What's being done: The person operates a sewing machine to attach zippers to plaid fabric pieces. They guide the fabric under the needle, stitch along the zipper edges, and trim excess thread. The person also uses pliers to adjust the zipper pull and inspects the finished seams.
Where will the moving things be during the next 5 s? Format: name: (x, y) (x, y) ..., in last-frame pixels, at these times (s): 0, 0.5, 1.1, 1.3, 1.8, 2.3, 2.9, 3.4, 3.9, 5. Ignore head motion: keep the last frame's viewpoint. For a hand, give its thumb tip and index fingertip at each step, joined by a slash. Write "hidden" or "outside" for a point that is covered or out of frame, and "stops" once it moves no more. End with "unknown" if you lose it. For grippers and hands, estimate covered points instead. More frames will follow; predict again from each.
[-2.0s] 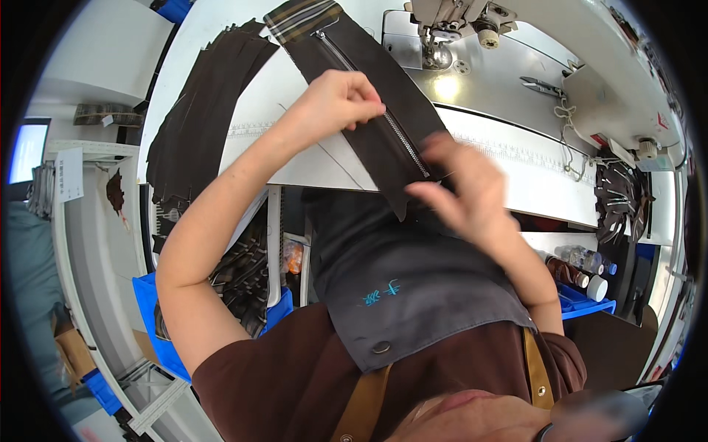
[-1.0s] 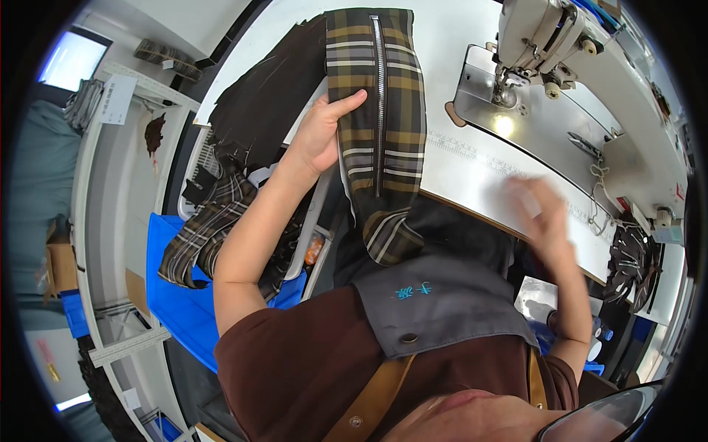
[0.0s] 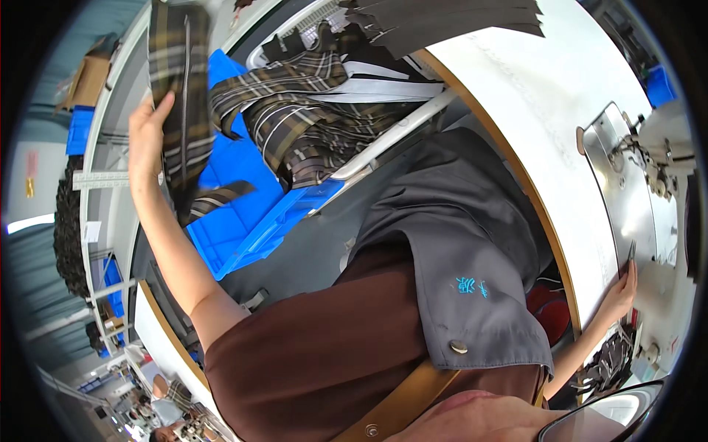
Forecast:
plaid fabric panel with zipper and dark lining: (184, 99) (249, 168) (249, 168) (249, 168) hidden hidden hidden hidden hidden hidden
plaid fabric panel with zipper and dark lining: (277, 83) (288, 80) (241, 31) (376, 43) (554, 129) (552, 122) (546, 141) (548, 153) (553, 146) (560, 133)
metal thread snips: (632, 256) (632, 256) (632, 256) (632, 256) (632, 256) (632, 256) (621, 254) (557, 190) (548, 183) (571, 157)
left hand: (171, 94)/(178, 86) (290, 76)/(295, 61) (217, 17)/(221, 26) outside (578, 100)/(580, 94) (480, 113)/(485, 101) (482, 155)/(486, 150) (497, 186)/(506, 180) (504, 181)/(510, 180) (525, 168)/(541, 150)

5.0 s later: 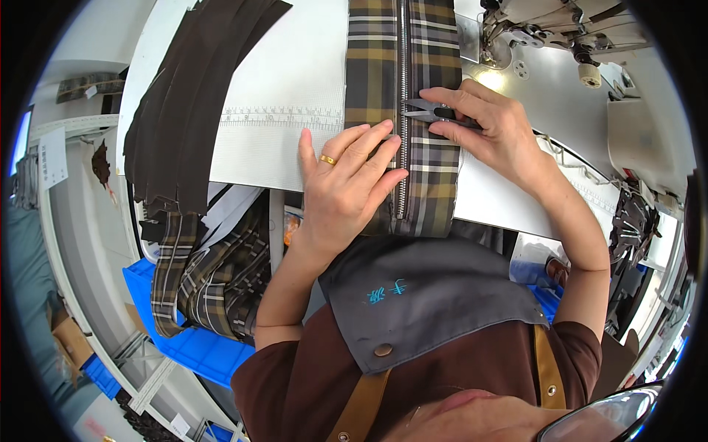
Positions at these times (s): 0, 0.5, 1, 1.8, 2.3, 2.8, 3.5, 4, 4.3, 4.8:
plaid fabric panel with zipper and dark lining: (403, 94) (405, 103) (405, 111) (407, 112) (407, 112) (407, 110) (406, 114) stops
metal thread snips: (436, 113) (428, 112) (433, 136) (430, 133) (431, 132) (421, 121) (426, 149) (426, 147) (419, 147) (423, 162)
left hand: (396, 174)/(396, 143) (396, 177)/(396, 143) (383, 184)/(383, 164) (387, 184)/(396, 165) (388, 184)/(396, 164) (390, 185)/(391, 169) (390, 194)/(388, 177) (388, 192)/(390, 178) (384, 193)/(386, 177) (382, 194)/(388, 180)
right hand: (438, 126)/(426, 92) (428, 124)/(418, 96) (433, 142)/(427, 114) (432, 145)/(425, 119) (432, 143)/(423, 118) (426, 134)/(422, 111) (427, 160)/(422, 135) (428, 160)/(421, 135) (429, 162)/(422, 137) (429, 173)/(415, 148)

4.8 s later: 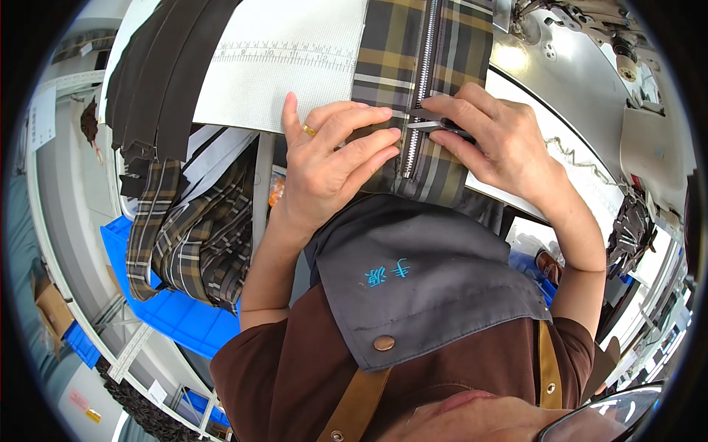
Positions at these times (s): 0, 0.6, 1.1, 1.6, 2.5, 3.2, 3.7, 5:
plaid fabric panel with zipper and dark lining: (424, 72) (424, 73) (424, 72) (423, 71) (424, 73) (433, 60) stops
metal thread snips: (437, 122) (435, 123) (440, 123) (434, 123) (430, 138) (445, 119) (428, 120) (491, 230)
left hand: (387, 152)/(397, 136) (387, 152)/(397, 137) (386, 152)/(398, 135) (386, 151)/(399, 135) (388, 157)/(387, 146) (389, 130)/(391, 121) (390, 155)/(399, 142) (316, 167)/(313, 158)
right hand: (441, 135)/(431, 105) (441, 135)/(429, 106) (446, 136)/(433, 104) (441, 137)/(433, 109) (441, 151)/(426, 122) (445, 134)/(439, 105) (441, 134)/(437, 111) (466, 229)/(464, 212)

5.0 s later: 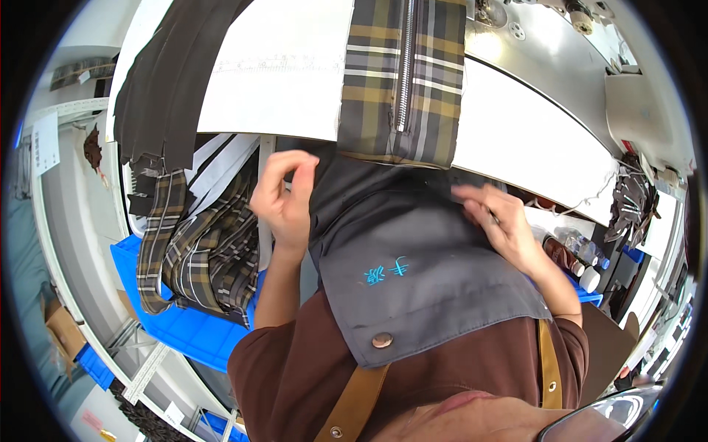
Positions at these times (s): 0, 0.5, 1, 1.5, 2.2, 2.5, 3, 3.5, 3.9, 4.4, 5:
plaid fabric panel with zipper and dark lining: (406, 55) (385, 61) (459, 98) (398, 94) (402, 93) (397, 112) (408, 128) (415, 135) (414, 137) (414, 133) (427, 152)
metal thread snips: (489, 212) (488, 180) (523, 176) (556, 142) (525, 146) (533, 138) (557, 124) (532, 145) (527, 142) (545, 138) (537, 145)
left hand: (313, 165)/(310, 157) (335, 164)/(336, 148) (455, 118)/(480, 73) (397, 45)/(386, 28) (480, 156)/(477, 146) (498, 168)/(482, 147) (508, 131)/(495, 139) (506, 131)/(491, 135) (504, 135)/(489, 136) (501, 135)/(492, 138) (497, 130)/(488, 134)
right hand: (464, 214)/(460, 198) (452, 185)/(442, 160) (492, 176)/(476, 161) (536, 147)/(520, 140) (498, 171)/(502, 177) (507, 161)/(512, 168) (546, 123)/(542, 110) (533, 160)/(554, 153) (537, 157)/(550, 152) (529, 140)/(541, 125) (534, 156)/(556, 147)

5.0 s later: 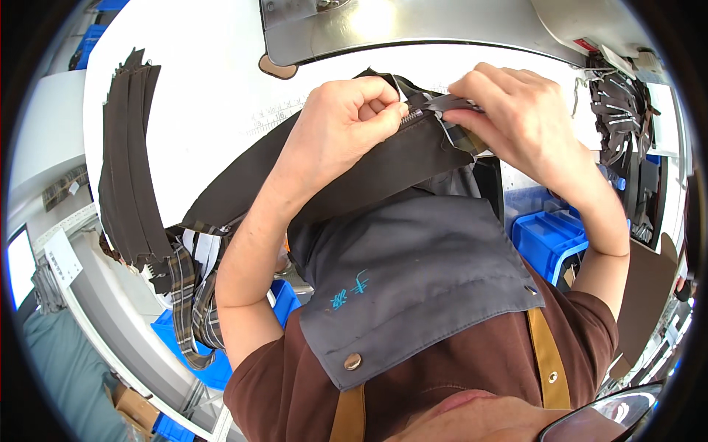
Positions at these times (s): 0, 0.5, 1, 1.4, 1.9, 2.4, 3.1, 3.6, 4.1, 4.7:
plaid fabric panel with zipper and dark lining: (343, 166) (343, 165) (342, 165) (345, 164) (346, 164) (349, 159) (404, 135) (390, 128) (385, 142) (390, 140)
metal thread snips: (451, 104) (427, 104) (438, 106) (448, 96) (428, 101) (456, 82) (513, 42) (506, 20) (435, 104) (444, 101)
left hand: (400, 110)/(396, 118) (400, 114)/(395, 120) (395, 116)/(392, 123) (405, 109)/(390, 122) (400, 106)/(390, 120) (396, 108)/(388, 119) (270, 155)/(272, 144) (375, 94)/(376, 68) (364, 110)/(347, 51) (381, 116)/(389, 71)
right hand: (455, 117)/(475, 95) (453, 113)/(458, 99) (418, 115)/(426, 105) (428, 107)/(438, 101) (446, 112)/(455, 98) (443, 90)/(454, 68) (485, 45)/(490, 48) (487, 11)/outside (435, 96)/(406, 66) (434, 89)/(417, 67)

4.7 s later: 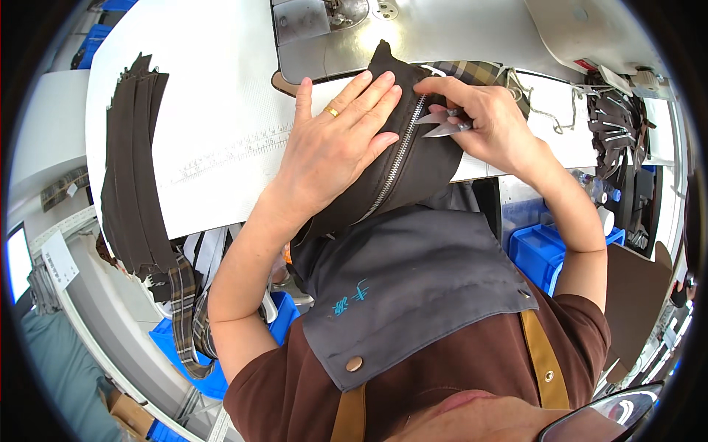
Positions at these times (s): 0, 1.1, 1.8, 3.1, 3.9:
metal thread snips: (448, 123) (464, 106) (459, 127) (629, 305) hidden
right hand: (439, 111)/(424, 90) (452, 113)/(437, 91) (443, 120)/(426, 105) (599, 340)/(591, 334) (599, 238)/(552, 244)

